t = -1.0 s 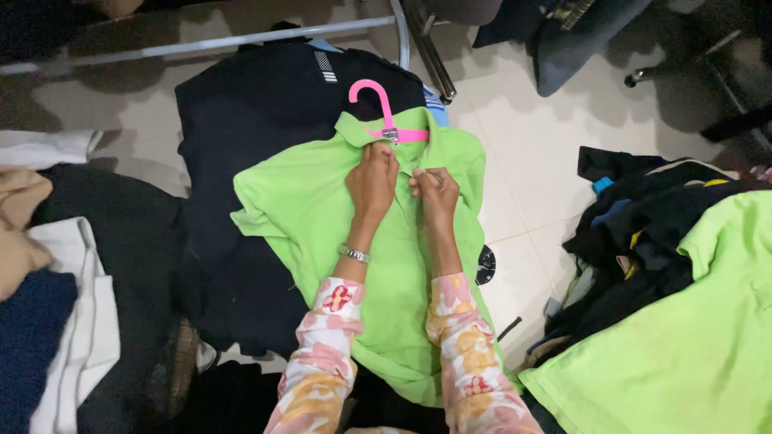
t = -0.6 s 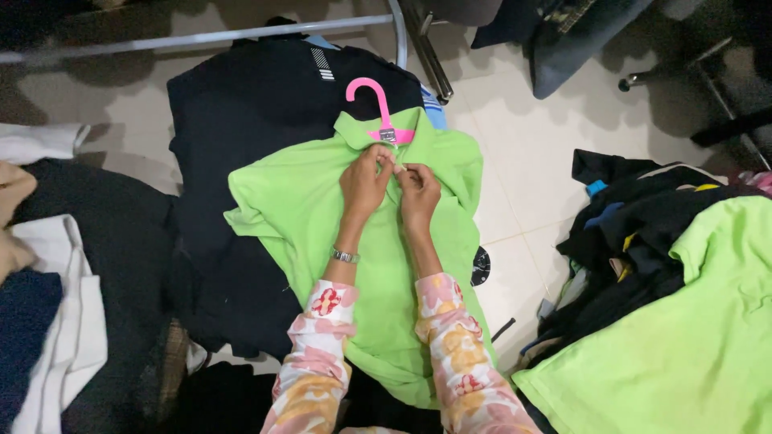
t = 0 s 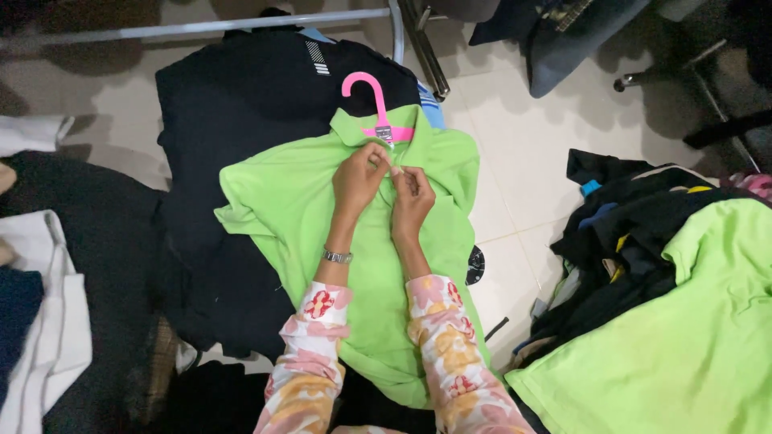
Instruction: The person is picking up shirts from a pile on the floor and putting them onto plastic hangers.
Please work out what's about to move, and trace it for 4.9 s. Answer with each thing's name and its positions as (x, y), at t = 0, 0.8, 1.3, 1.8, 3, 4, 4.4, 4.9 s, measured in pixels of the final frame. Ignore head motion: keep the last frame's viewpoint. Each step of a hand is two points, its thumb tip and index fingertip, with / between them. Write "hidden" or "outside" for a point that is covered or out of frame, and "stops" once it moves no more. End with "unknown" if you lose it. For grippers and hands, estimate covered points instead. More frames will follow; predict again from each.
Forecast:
right hand: (394, 169)/(396, 170) (394, 170)/(398, 169) (393, 173)/(397, 168) (397, 174)/(395, 168) (394, 174)/(400, 168) (399, 173)/(408, 178) (399, 177)/(414, 167) (401, 181)/(408, 175)

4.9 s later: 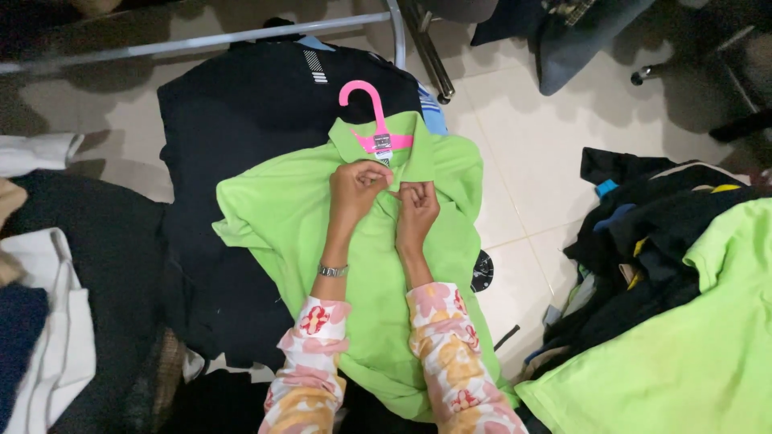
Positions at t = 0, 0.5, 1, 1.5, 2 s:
right hand: (401, 186)/(407, 180) (399, 180)/(406, 180) (400, 180)/(417, 174) stops

